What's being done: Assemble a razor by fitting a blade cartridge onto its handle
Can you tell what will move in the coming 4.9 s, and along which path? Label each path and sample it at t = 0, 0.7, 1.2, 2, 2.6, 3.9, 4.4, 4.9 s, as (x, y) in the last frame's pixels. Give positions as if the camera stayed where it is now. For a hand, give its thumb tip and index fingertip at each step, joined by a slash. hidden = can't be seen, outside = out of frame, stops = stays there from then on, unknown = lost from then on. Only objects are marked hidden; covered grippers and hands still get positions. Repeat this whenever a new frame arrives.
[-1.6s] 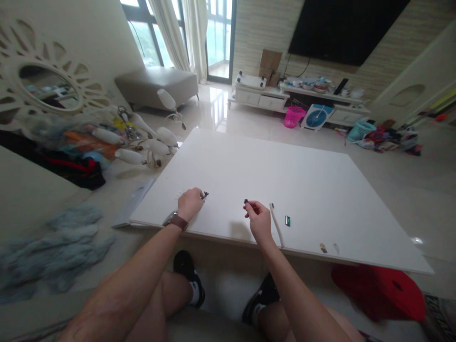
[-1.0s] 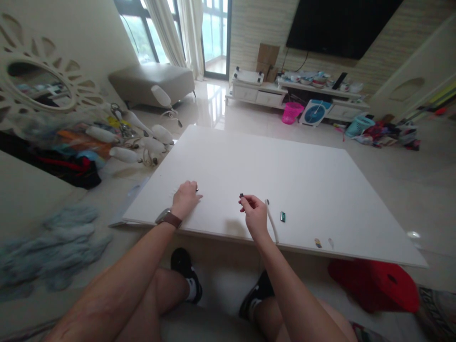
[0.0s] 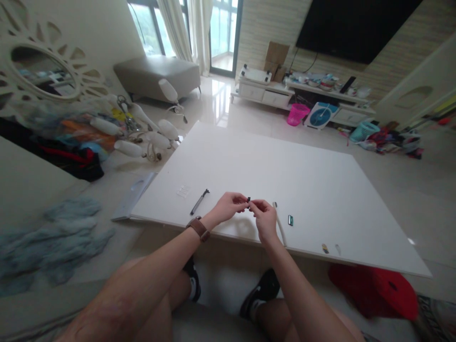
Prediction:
left hand: (250, 205)/(249, 205) (250, 204)/(251, 204) (251, 202)/(252, 203) (251, 205)/(251, 205) (252, 203)/(252, 205) (252, 207)/(251, 206) (249, 202)/(250, 201) (247, 200)/(243, 196)
right hand: (249, 202)/(250, 203) (250, 203)/(251, 203) (253, 203)/(251, 198) (255, 202)/(253, 203) (257, 201)/(254, 204) (256, 203)/(255, 205) (259, 206)/(259, 206) (268, 219)/(267, 215)

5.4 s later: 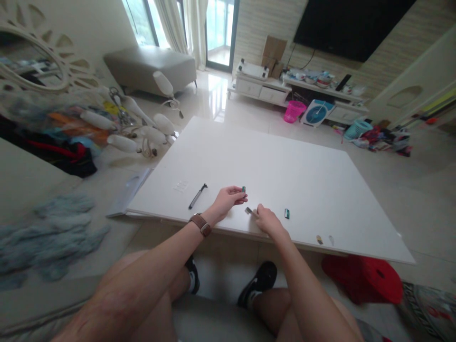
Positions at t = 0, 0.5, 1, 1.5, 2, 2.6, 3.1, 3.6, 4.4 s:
dark razor blade cartridge: (244, 190) (243, 192) (245, 194) (245, 197) (245, 196) (246, 196) (238, 186) (236, 184) (227, 178)
white toothbrush: (259, 217) (263, 202) (263, 201) (261, 205) (264, 201) (261, 204) (264, 203) (249, 218) (234, 235)
left hand: (247, 195)/(243, 192) (244, 192)/(243, 193) (246, 195)/(247, 197) (246, 197)/(247, 198) (245, 196)/(246, 198) (247, 196)/(247, 198) (238, 186)/(238, 188) (236, 184)/(236, 185) (228, 178)/(227, 178)
right hand: (261, 219)/(257, 214) (258, 198)/(256, 201) (257, 195)/(255, 201) (254, 198)/(252, 204) (257, 196)/(255, 202) (254, 197)/(253, 205) (262, 204)/(257, 199) (248, 216)/(243, 217) (241, 235)/(232, 236)

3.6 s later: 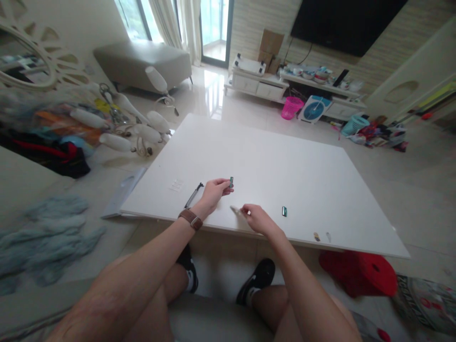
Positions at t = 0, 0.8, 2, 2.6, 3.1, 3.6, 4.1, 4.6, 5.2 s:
dark razor blade cartridge: (232, 182) (222, 176) (231, 181) (233, 184) stops
white toothbrush: (246, 216) (230, 234) (251, 194) (250, 195) (250, 197) (250, 197) (249, 197) (251, 194) (248, 199)
left hand: (232, 182)/(232, 183) (224, 176)/(223, 176) (232, 181)/(232, 182) (234, 185)/(235, 186) stops
right hand: (245, 214)/(240, 215) (238, 234)/(229, 235) (251, 195)/(248, 191) (250, 197)/(249, 196) (250, 197)/(248, 196) (250, 196)/(249, 198) (250, 197)/(248, 199) (252, 195)/(250, 197) (248, 199)/(247, 201)

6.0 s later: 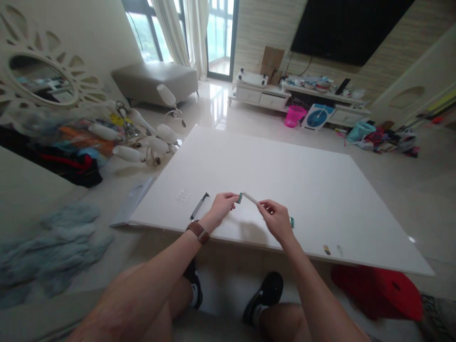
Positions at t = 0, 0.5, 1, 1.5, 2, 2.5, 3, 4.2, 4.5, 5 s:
dark razor blade cartridge: (240, 198) (242, 201) (241, 201) (242, 201) (243, 202) (241, 198) (240, 199) (239, 197) (246, 199) (253, 205)
white toothbrush: (259, 204) (264, 204) (258, 207) (262, 205) (264, 204) (256, 208) (264, 203) (252, 216) (265, 202) (266, 208)
left hand: (240, 197)/(242, 200) (242, 201)/(243, 203) (242, 200)/(243, 203) (242, 200)/(243, 203) (243, 202)/(244, 204) (241, 200)/(242, 202) (240, 199)/(242, 202) (239, 197)/(241, 199) (246, 200)/(247, 200) (249, 205)/(252, 200)
right hand: (259, 204)/(257, 206) (263, 204)/(262, 206) (259, 206)/(257, 208) (261, 204)/(259, 207) (262, 204)/(261, 205) (257, 208)/(255, 210) (263, 203)/(261, 204) (253, 215)/(250, 218) (258, 200)/(257, 205) (254, 206)/(258, 204)

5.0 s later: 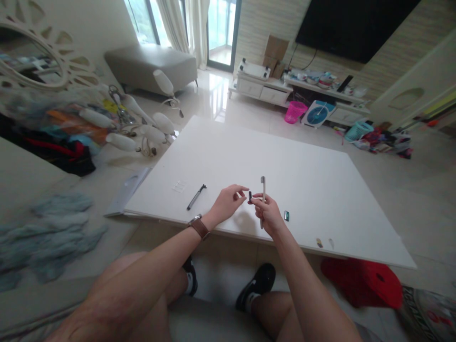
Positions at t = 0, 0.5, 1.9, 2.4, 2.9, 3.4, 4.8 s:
dark razor blade cartridge: (250, 198) (246, 198) (243, 193) (237, 189) (239, 189) (237, 190) (242, 194)
white toothbrush: (264, 201) (258, 199) (267, 195) (252, 206) (257, 198) stops
left hand: (246, 197)/(250, 193) (246, 198)/(247, 200) (242, 193)/(244, 196) (237, 190)/(238, 192) (239, 190)/(240, 192) (238, 190)/(239, 193) (243, 194)/(244, 197)
right hand: (252, 198)/(255, 197) (245, 200)/(249, 201) (263, 193)/(263, 203) (249, 204)/(253, 215) (252, 197)/(251, 207) (258, 194)/(259, 205) (257, 195)/(258, 207)

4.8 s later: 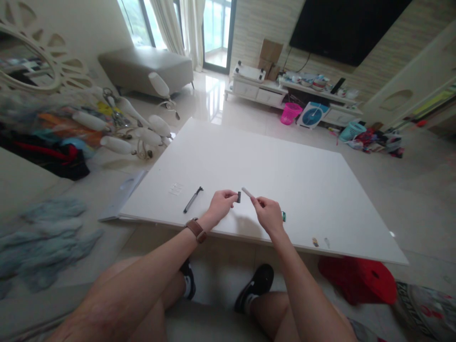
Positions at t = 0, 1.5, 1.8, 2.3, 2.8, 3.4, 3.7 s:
dark razor blade cartridge: (239, 197) (229, 186) (229, 186) (236, 190) (241, 202) stops
white toothbrush: (255, 200) (253, 210) (242, 207) (244, 214) stops
left hand: (239, 197)/(241, 199) (229, 188)/(227, 188) (229, 188)/(228, 188) (236, 194)/(234, 192) (242, 199)/(243, 196) (241, 203)/(242, 200) (242, 205)/(242, 202)
right hand: (254, 197)/(255, 209) (254, 211)/(254, 212) (243, 209)/(244, 210) (244, 201)/(245, 205) (241, 201)/(244, 202) (243, 204)/(242, 206) (242, 208)/(242, 211)

